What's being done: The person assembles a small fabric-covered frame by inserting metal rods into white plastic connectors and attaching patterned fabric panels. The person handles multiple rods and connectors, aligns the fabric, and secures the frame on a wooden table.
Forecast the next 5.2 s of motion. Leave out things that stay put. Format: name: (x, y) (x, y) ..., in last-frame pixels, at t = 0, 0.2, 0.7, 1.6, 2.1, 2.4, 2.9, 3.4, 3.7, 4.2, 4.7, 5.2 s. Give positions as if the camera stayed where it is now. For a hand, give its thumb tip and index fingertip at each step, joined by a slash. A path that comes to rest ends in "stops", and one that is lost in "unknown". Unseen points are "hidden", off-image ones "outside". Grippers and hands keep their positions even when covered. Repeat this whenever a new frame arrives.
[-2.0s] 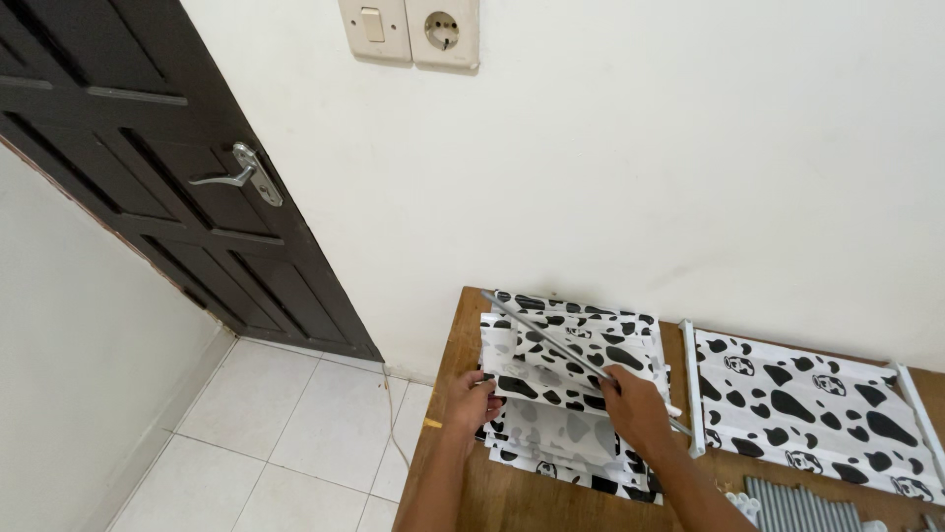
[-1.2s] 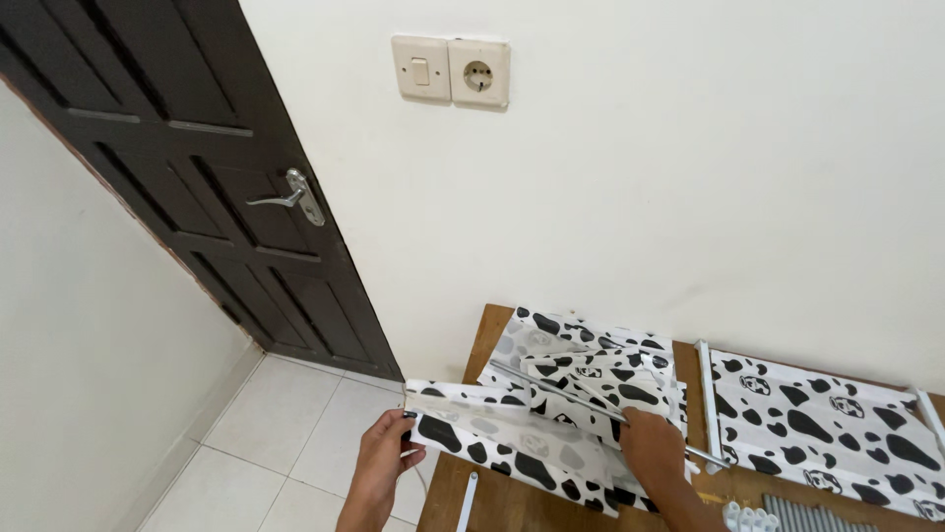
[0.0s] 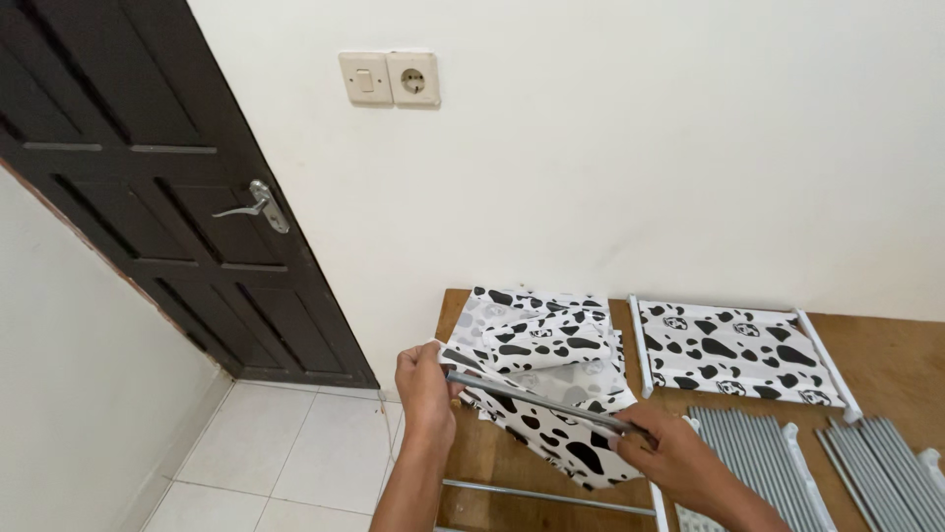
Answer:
cow-print fabric panel: (546, 424) (562, 408) (532, 414) (522, 397) (518, 400) (489, 394) (474, 409) (498, 413) (516, 402) (523, 403) (537, 409) (594, 422)
gray metal rod: (554, 405) (566, 380) (554, 374) (723, 375) (736, 380) (750, 384) (743, 369) (666, 387) (621, 377) (574, 365) (554, 370) (610, 381)
left hand: (430, 339)/(436, 344) (469, 350)/(435, 331) (608, 420)/(608, 396) (522, 361)/(504, 352) (527, 364)/(508, 351) (544, 376)/(526, 364) (578, 395)/(571, 387) (623, 393)/(627, 386) (612, 389)/(591, 378) (621, 385)/(603, 374) (640, 393)/(622, 383) (500, 385)/(486, 365)
right hand: (609, 440)/(611, 434) (631, 415)/(636, 426) (632, 402)/(639, 413) (756, 376)/(763, 405) (758, 376)/(776, 410) (750, 380)/(774, 399) (736, 373)/(763, 374) (675, 400)/(682, 400) (699, 403)/(704, 407) (688, 404)/(688, 389) (668, 404)/(671, 383) (717, 403)/(720, 403)

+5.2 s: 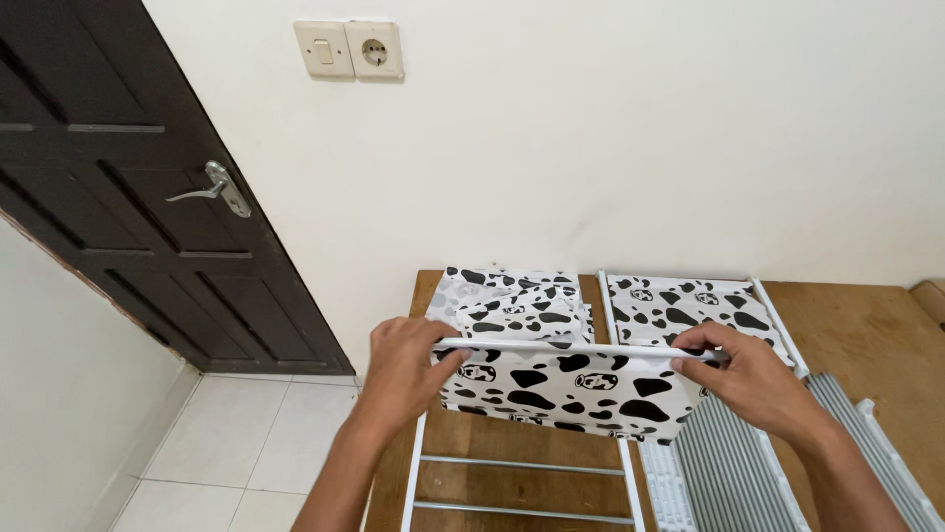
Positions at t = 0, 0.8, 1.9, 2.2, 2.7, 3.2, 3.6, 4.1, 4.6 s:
cow-print fabric panel: (561, 389) (566, 448) (550, 483) (550, 477) (544, 425) (556, 399) (559, 400) (542, 404) (525, 394)
gray metal rod: (576, 349) (573, 385) (557, 431) (556, 426) (558, 383) (574, 357) (577, 357) (562, 367) (534, 344)
rack frame of white connectors and rods: (523, 486) (523, 486) (534, 492) (534, 479) (523, 413) (537, 394) (540, 397) (523, 402) (511, 391)
left hand: (469, 356)/(455, 338) (453, 421)/(450, 409) (432, 414)/(435, 425) (432, 406)/(443, 421) (395, 353)/(416, 358) (387, 333)/(414, 338) (387, 333)/(415, 341) (378, 332)/(405, 353) (358, 331)/(395, 343)
right hand: (676, 365)/(679, 365) (700, 393)/(680, 404) (646, 437)/(633, 446) (648, 430)/(632, 439) (668, 388)/(653, 391) (698, 374)/(682, 374) (701, 374)/(684, 374) (685, 377)/(666, 382) (705, 365)/(685, 370)

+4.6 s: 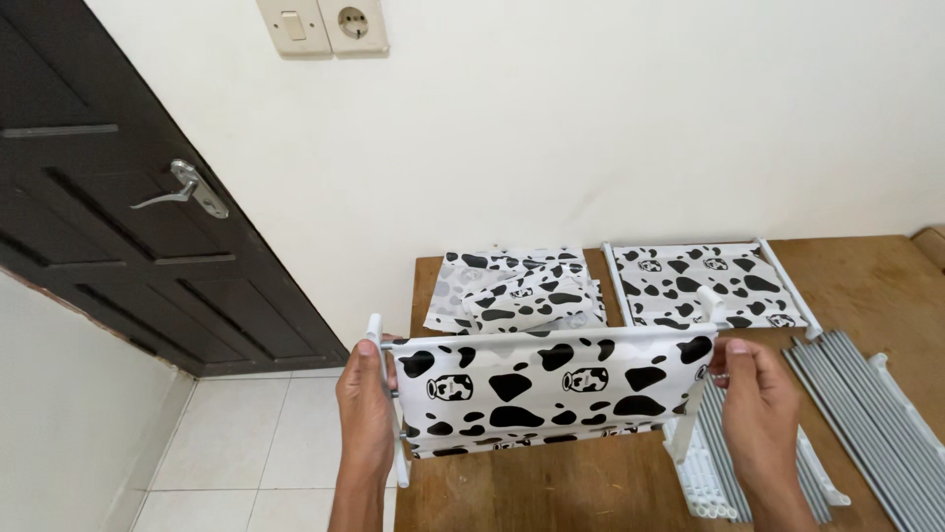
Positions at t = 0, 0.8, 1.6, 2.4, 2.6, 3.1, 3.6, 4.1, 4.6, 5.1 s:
cow-print fabric panel: (549, 390) (555, 408) (559, 404) (549, 390) (546, 386) (549, 386) (571, 387) (561, 390) (555, 404) (569, 388)
gray metal rod: (554, 337) (559, 352) (562, 345) (551, 334) (549, 336) (552, 336) (573, 346) (562, 352) (559, 358) (575, 332)
rack frame of white connectors and rods: (543, 396) (556, 411) (559, 410) (549, 395) (546, 389) (549, 389) (570, 389) (556, 396) (551, 410) (568, 396)
left hand: (365, 340)/(405, 348) (347, 344)/(391, 355) (340, 347)/(381, 362) (334, 350)/(381, 358) (321, 350)/(373, 347) (318, 353)/(370, 348) (338, 334)/(409, 337) (375, 327)/(427, 325) (378, 319)/(421, 322) (412, 313)/(430, 328)
right hand: (736, 343)/(713, 349) (767, 354)/(725, 344) (785, 335)/(746, 342) (763, 320)/(737, 313) (763, 332)/(740, 312) (760, 332)/(741, 317) (809, 303)/(745, 316) (733, 319)/(686, 342) (736, 335)/(711, 353) (748, 283)/(714, 314)

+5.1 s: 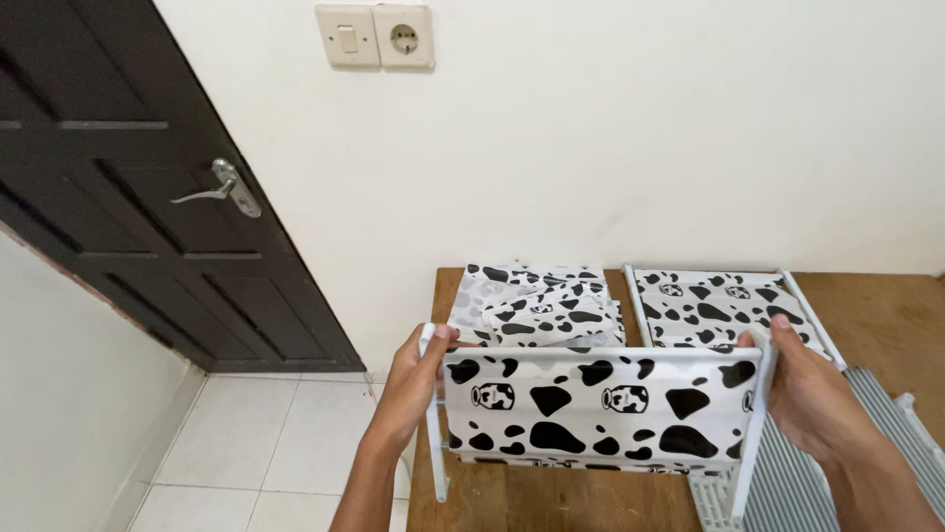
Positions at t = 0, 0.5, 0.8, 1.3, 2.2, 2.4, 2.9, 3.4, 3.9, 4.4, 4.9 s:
cow-print fabric panel: (594, 408) (549, 316) (568, 303) (555, 308) (598, 490) (580, 529) outside (585, 520) (592, 521) (625, 523) (617, 527)
gray metal rod: (602, 352) (501, 262) (491, 268) (478, 272) hidden hidden hidden hidden hidden hidden hidden
rack frame of white connectors and rods: (594, 417) (561, 330) (574, 317) (569, 319) (598, 493) (580, 528) outside (575, 518) (586, 523) (621, 527) (618, 528)
gray metal rod: hidden hidden hidden hidden hidden hidden hidden hidden (895, 514) (843, 448) (785, 373)
left hand: (443, 321)/(457, 337) (347, 334)/(381, 344) (383, 364)/(421, 361) (422, 389)/(458, 371) (508, 378)/(499, 371) (500, 404)/(490, 412) (483, 430)/(485, 438) (473, 420)/(472, 408) (466, 422)/(473, 421) (486, 412)/(500, 421) (489, 409)/(499, 425)
right hand: (782, 316)/(743, 344) (801, 302)/(752, 295) (681, 344)/(647, 323) (599, 344)/(595, 319) (610, 487)/(584, 460) (605, 504)/(596, 501) (594, 479)/(600, 446) (899, 461)/(900, 459) outside (844, 524)/outside (837, 462)/(867, 497)

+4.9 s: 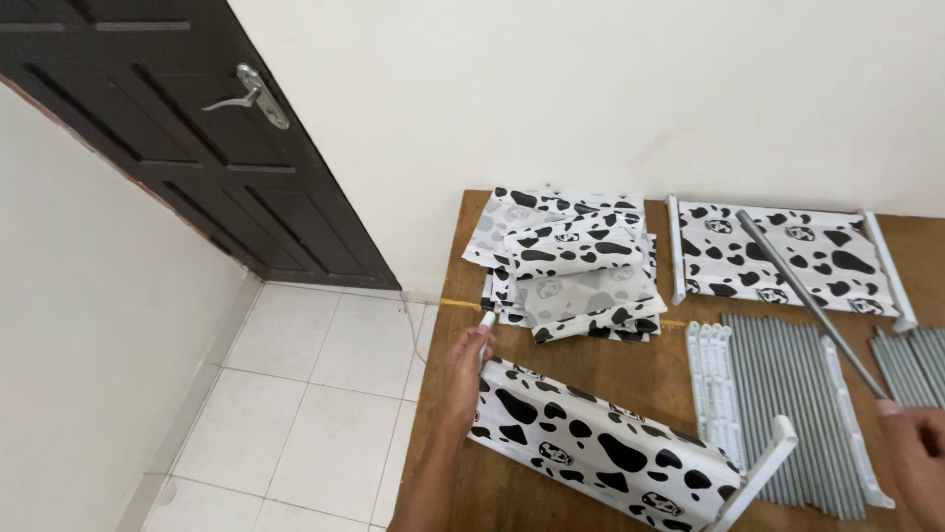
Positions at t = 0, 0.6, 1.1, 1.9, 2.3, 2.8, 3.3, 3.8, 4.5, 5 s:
cow-print fabric panel: (598, 448) (601, 449) (598, 429) (566, 440) (570, 429) (580, 421) (589, 426) stops
rack frame of white connectors and rods: (605, 449) (603, 449) (593, 434) (566, 440) (568, 422) stops
gray metal rod: (820, 313) (606, 336) (609, 333) (573, 350) (568, 343) (692, 252) (891, 373) (881, 360) (884, 350) (881, 347)
left hand: (482, 330)/(493, 346) (492, 338)/(494, 356) (478, 329)/(485, 345) (454, 332)/(463, 346) (513, 346)/(509, 332) (612, 388)/(607, 362) (611, 395)/(601, 375) (612, 396)/(604, 376) stops
right hand: (859, 409)/(886, 447) (641, 374)/(649, 375) (644, 387)/(649, 398) (630, 388)/(629, 383) (626, 383)/(626, 379) (704, 344)/(691, 351) (806, 374)/(777, 382) (795, 368)/(766, 380) (794, 366)/(767, 378) (786, 364)/(758, 375)

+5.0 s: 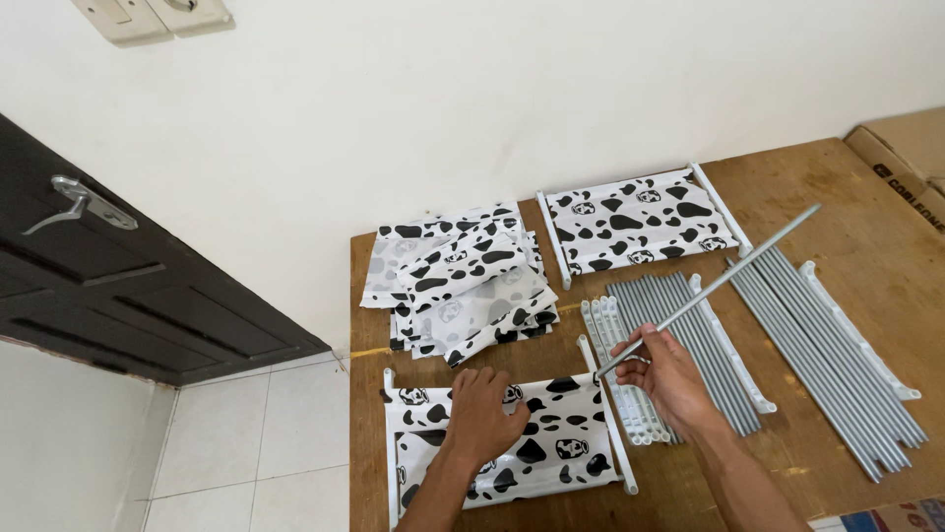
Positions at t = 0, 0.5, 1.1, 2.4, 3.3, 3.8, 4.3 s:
cow-print fabric panel: (506, 443) (496, 450) (491, 449) (487, 445) (490, 443) (486, 442) (496, 428)
gray metal rod: (707, 291) (687, 320) (688, 343) (544, 381) (497, 383) (507, 384) (516, 371)
left hand: (521, 403)/(510, 386) (561, 396)/(552, 390) (558, 394)/(552, 387) (572, 386)/(560, 373) (538, 385)/(533, 373) (537, 387)/(537, 373) (392, 355)/(391, 348)
right hand: (647, 327)/(629, 344) (611, 353)/(585, 366) (776, 310)/(787, 299) (652, 365)/(639, 363) (620, 363)/(608, 360) (574, 377)/(575, 343) (539, 376)/(534, 362)

